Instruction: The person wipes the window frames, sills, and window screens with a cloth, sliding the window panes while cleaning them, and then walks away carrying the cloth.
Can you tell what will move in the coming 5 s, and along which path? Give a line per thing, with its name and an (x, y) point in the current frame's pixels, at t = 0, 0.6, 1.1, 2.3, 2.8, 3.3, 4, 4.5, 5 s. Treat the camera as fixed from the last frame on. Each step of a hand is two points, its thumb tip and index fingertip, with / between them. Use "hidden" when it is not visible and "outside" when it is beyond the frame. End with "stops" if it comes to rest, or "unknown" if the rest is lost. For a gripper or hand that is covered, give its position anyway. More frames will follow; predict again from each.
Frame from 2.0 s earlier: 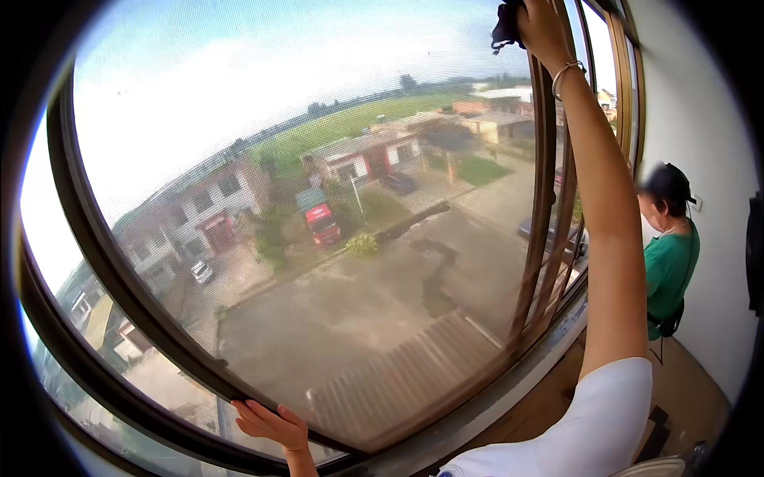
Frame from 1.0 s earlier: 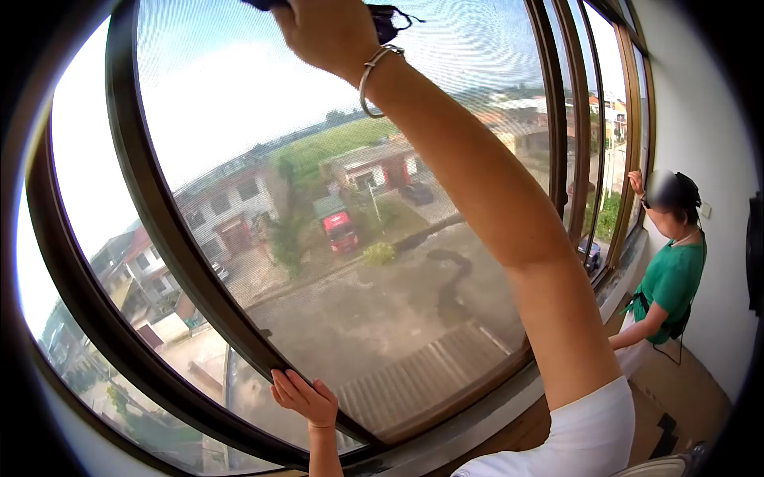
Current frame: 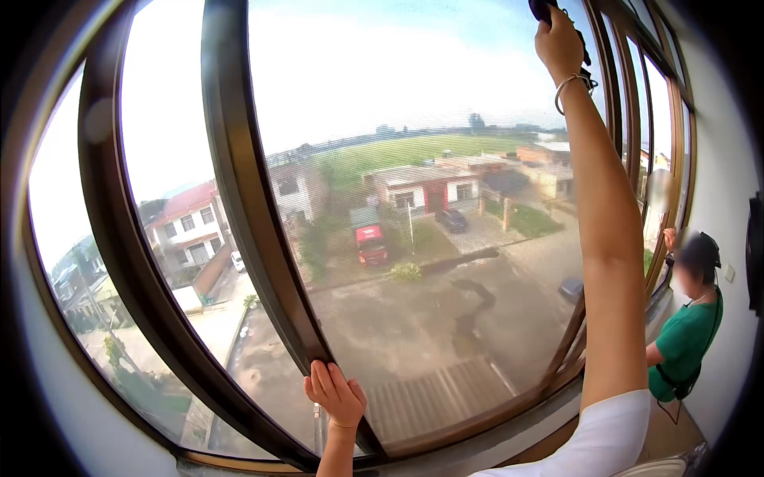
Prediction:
dark purple cloth: (549, 14) (330, 19) (366, 334) (543, 109) (453, 63) (591, 161) (583, 266) (486, 169) (367, 242)
left hand: (349, 380)/(329, 363) (337, 385)/(318, 367) (333, 384)/(313, 367) (339, 380)/(311, 365) stops
right hand: (540, 16)/(544, 3) (230, 45)/(209, 25) (355, 359)/(327, 353) (517, 101)/(518, 79) (448, 28)/(433, 13) (596, 148)/(598, 126) (610, 251)/(606, 240) (469, 179)/(473, 152) (399, 253)/(377, 248)

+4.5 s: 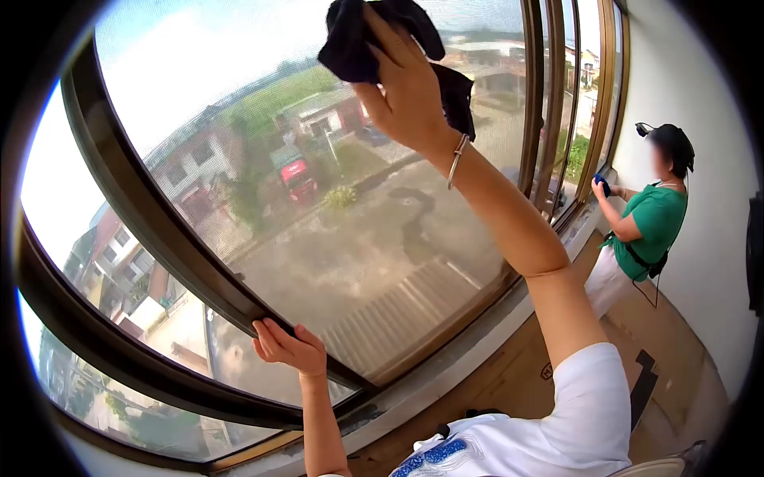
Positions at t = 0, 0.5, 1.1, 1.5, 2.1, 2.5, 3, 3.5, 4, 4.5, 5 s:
dark purple cloth: (388, 50) (268, 165) (534, 90) (528, 279) (540, 117) (473, 45) (356, 82) (474, 35) (205, 179) (350, 350) (211, 304)
right hand: (370, 65)/(370, 37) (308, 165)/(281, 168) (528, 117)/(526, 96) (529, 255)/(527, 258) (554, 78)/(547, 70) (456, 58)/(463, 38) (382, 89)/(367, 81) outside (208, 202)/(187, 198) (359, 356)/(350, 357) (198, 262)/(177, 268)

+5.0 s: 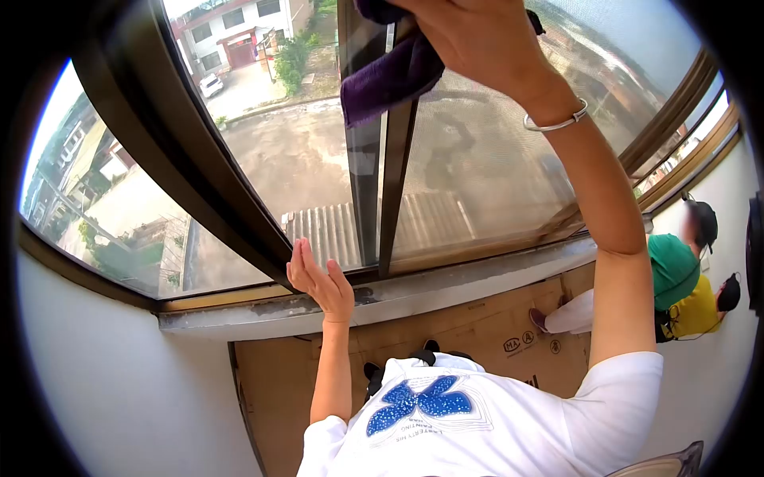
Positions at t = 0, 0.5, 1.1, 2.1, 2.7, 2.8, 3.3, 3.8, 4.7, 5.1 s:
dark purple cloth: (392, 66) (391, 270) (400, 79) (436, 287) (601, 11) (565, 119) hidden (583, 175) (652, 127) (536, 239)
left hand: (329, 261)/(305, 242) (335, 291)/(315, 274) (337, 300)/(321, 282) (437, 284)/(430, 254) (586, 33)/(619, 29) (557, 133)/(581, 128) unknown
right hand: (415, 19)/(391, 4) (397, 266)/(387, 262) (410, 51)/(377, 38) (488, 305)/(478, 300) (555, 319)/(549, 319) (559, 317)/(553, 318) (574, 316)/(568, 317) (570, 307)/(564, 308) (575, 344)/(570, 343) (572, 358)/(566, 356)

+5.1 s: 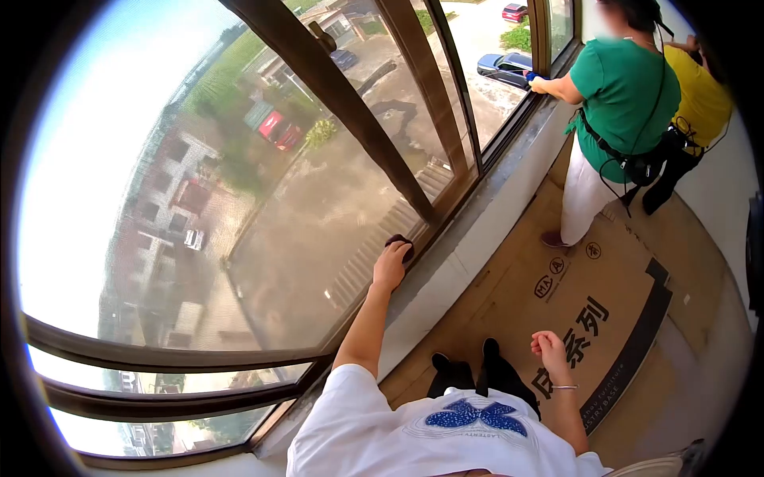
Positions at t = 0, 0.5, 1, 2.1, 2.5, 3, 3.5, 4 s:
dark purple cloth: (400, 247) (371, 328) (373, 351) (242, 261) (181, 227) (271, 342) (139, 355) (303, 349)
left hand: (401, 256)/(405, 243) (367, 330)/(358, 307) (212, 386)/(193, 385) (186, 359)/(168, 368) (187, 358)/(171, 368) (187, 363)/(171, 365) (185, 397)/(171, 385) (185, 394)/(171, 389)
right hand: (541, 336)/(534, 337) (396, 337)/(396, 313) (366, 344)/(368, 332) (253, 253)/(225, 251) (184, 232)/(170, 218) (271, 339)/(258, 345) (144, 351)/(135, 362) (304, 346)/(295, 350)

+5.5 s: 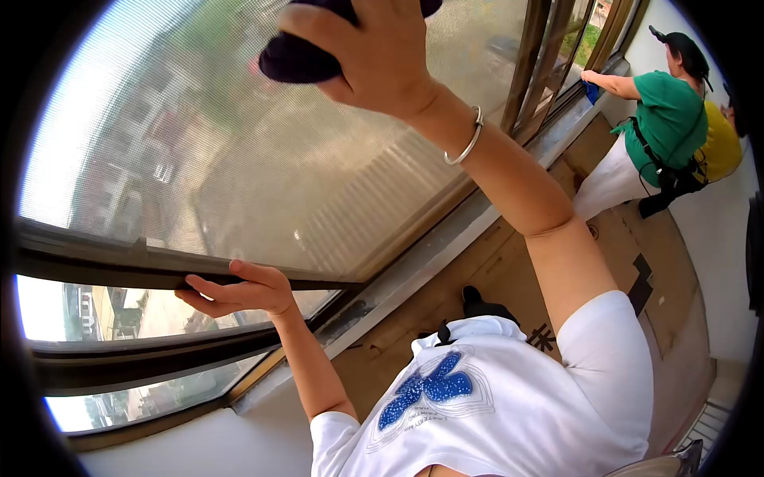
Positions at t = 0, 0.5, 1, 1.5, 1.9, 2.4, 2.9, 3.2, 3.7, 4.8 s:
dark purple cloth: (316, 45) (449, 155) (441, 68) (527, 4) (502, 90) (520, 143) (439, 210) (379, 285) (518, 153) (357, 285)
left hand: (231, 264)/(186, 277) (231, 268)/(185, 281) (232, 271)/(188, 281) (234, 269)/(192, 280) (237, 260)/(193, 272) (241, 258)/(195, 269) (240, 246)/(189, 259) (240, 240)/(188, 254) (247, 241)/(192, 257) (241, 268)/(188, 276)
right hand: (319, 64)/(297, 46) (452, 144)/(446, 126) (439, 83)/(437, 60) outside (499, 99)/(507, 76) (510, 137)/(516, 134) (437, 209)/(451, 208) (386, 268)/(381, 265) (514, 150)/(516, 147) (354, 284)/(353, 279)

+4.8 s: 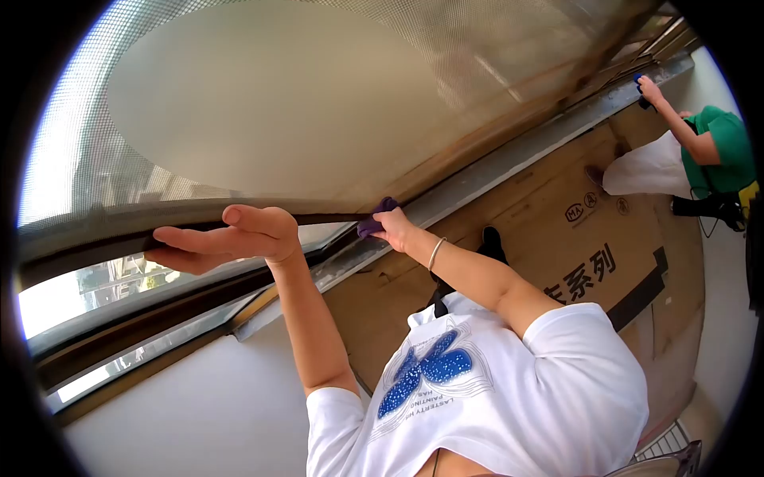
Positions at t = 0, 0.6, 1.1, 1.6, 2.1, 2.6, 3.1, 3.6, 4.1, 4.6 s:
dark purple cloth: (376, 218) (419, 226) (536, 246) hidden (526, 129) outside (658, 60) (639, 47) hidden hidden
left hand: (225, 215)/(156, 232) (221, 260)/(165, 251) (530, 265)/(536, 230) unknown
right hand: (373, 217)/(373, 210) (426, 216)/(418, 199) (551, 250)/(531, 230) (640, 263)/(634, 262) (648, 268)/(644, 266) (658, 232)/(654, 229) unknown

